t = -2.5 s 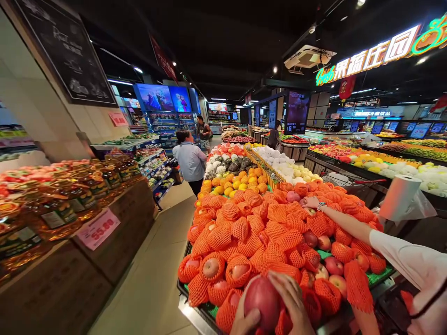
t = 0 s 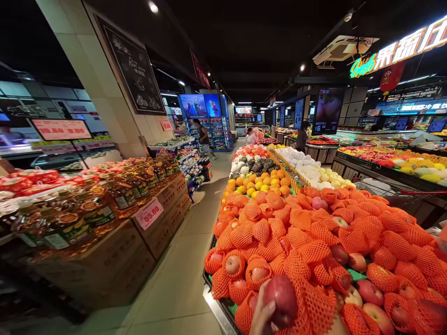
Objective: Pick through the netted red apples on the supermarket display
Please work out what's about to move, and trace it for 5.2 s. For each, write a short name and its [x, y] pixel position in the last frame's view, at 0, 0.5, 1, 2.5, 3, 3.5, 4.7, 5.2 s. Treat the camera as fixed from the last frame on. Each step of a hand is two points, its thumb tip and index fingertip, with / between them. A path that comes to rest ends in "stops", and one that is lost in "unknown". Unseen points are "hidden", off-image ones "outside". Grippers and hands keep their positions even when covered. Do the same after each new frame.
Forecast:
red apple in orange foam net: [281, 299] [286, 301] [288, 311] [291, 312] [285, 301] [281, 293] [298, 297] [298, 297]
left hand: [273, 299]/[268, 280] [297, 329]/[277, 283] [277, 312]/[273, 278] [270, 287]/[268, 283] [291, 320]/[282, 306] [286, 307]/[273, 275] [276, 271]/[262, 248] [278, 279]/[268, 253]

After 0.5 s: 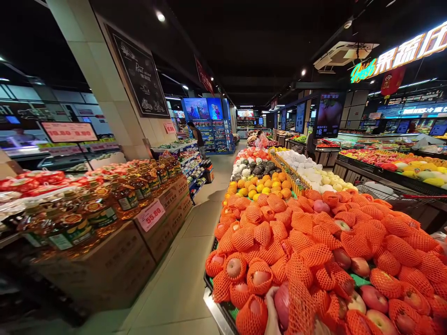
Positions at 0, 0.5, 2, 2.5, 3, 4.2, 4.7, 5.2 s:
red apple in orange foam net: [288, 305] [290, 316] [294, 316] [287, 305] [282, 298] [300, 302] stops
bare pinkish-red apple: [360, 267] [360, 267] [360, 267] [360, 267] [360, 267] [360, 267] [359, 265] [351, 257]
left hand: outside/[279, 288] [278, 317]/[274, 283] [272, 291]/[269, 288] [294, 326]/[284, 311] [288, 313]/[274, 280] [277, 275]/[263, 252] [280, 283]/[270, 257] [284, 292]/[279, 265]

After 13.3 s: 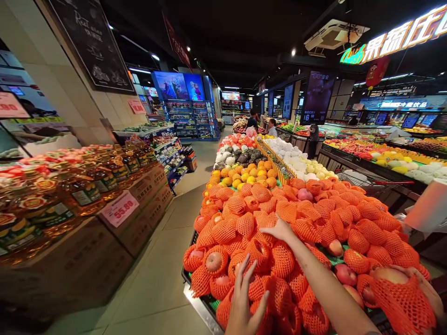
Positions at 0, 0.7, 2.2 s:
left hand: [262, 288]/[256, 263] [259, 289]/[259, 268] [272, 286]/[268, 302]
right hand: [259, 230]/[269, 217] [324, 232]/[323, 233] [277, 298]/[284, 299]

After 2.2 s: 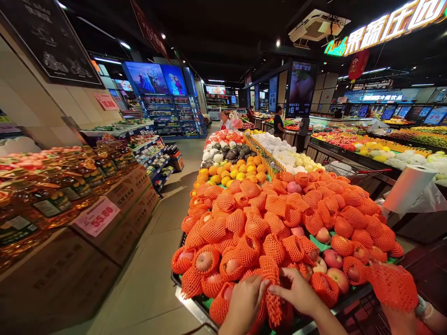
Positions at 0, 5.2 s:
left hand: [264, 278]/[261, 293] [251, 288]/[263, 284]

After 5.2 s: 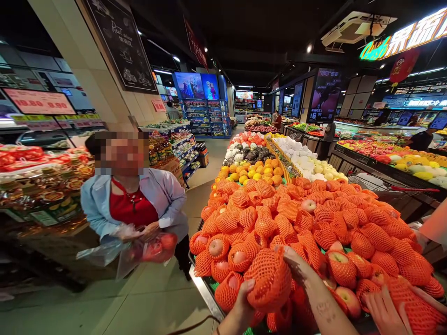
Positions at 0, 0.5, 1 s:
red apple in orange foam net: [268, 278] [262, 270] [263, 266]
left hand: [253, 280]/[264, 281] [248, 270]/[260, 271] [246, 264]/[251, 265]

